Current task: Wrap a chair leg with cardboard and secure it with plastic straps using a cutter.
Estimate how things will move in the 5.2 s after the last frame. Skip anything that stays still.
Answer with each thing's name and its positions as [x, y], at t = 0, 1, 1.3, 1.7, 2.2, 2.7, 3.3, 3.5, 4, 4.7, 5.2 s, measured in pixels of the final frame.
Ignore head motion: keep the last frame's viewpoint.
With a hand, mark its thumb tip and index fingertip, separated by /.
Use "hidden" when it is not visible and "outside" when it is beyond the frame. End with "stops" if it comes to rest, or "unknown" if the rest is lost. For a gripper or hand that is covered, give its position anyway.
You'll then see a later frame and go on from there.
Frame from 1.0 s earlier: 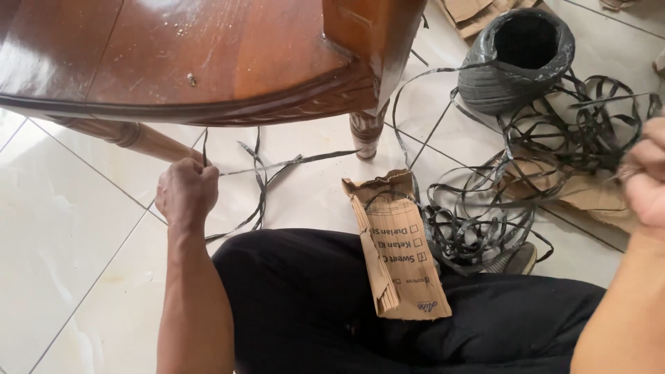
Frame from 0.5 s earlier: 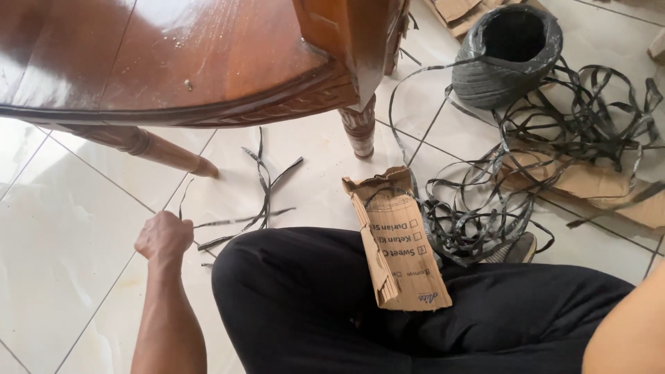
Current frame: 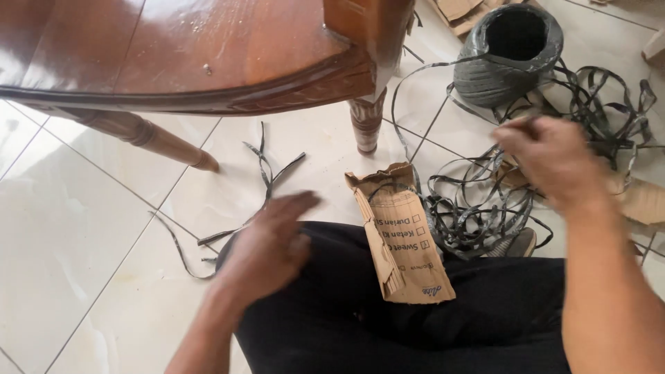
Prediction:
printed brown cardboard piece: [401, 237] [370, 161] [356, 152] [338, 161] [371, 164] [407, 180] [385, 120] [377, 125] [376, 122] [379, 126] [375, 122]
long black plastic strap: [532, 122] [424, 145] [438, 143] [464, 127] [514, 105] [451, 141] [461, 87] [450, 86] [432, 58] [435, 66] [430, 73]
left hand: [292, 242]/[312, 203] [318, 162]/[329, 158] [284, 138]/[288, 133] [269, 169]/[268, 153] [267, 202]/[227, 200] [392, 163]/[389, 160] [360, 112]/[355, 107] [342, 110]/[340, 102] [364, 119]/[345, 99] [371, 130]/[333, 133] [376, 117]/[349, 86]
right hand: [500, 133]/[502, 140] [461, 129]/[454, 119] [459, 127]/[431, 162] [457, 152]/[454, 162] [472, 144]/[462, 140] [436, 144]/[425, 141] [425, 94]/[418, 91] [415, 95]/[410, 89] [403, 83]/[401, 78] [404, 83]/[403, 79] [397, 76]/[419, 57]

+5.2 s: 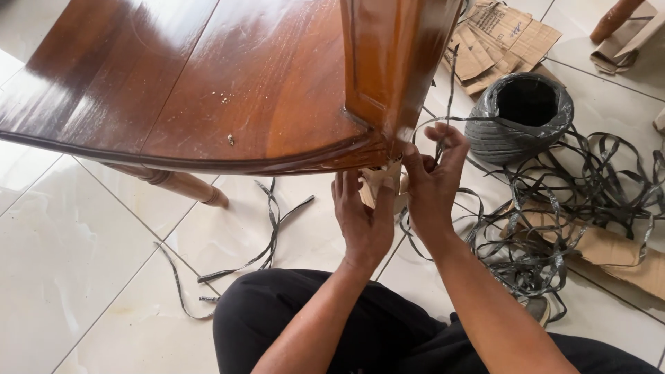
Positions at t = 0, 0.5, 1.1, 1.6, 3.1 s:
long black plastic strap: [441, 145] [421, 141] [409, 203] [391, 211] [395, 248]
left hand: [386, 183]/[361, 152] [383, 182]/[370, 153] [367, 155]/[367, 161] [361, 148]/[364, 157] [359, 198]/[371, 205]
right hand: [408, 146]/[431, 129] [407, 152]/[399, 156] [409, 155]/[400, 149] [412, 159]/[404, 145] [365, 182]/[390, 171]

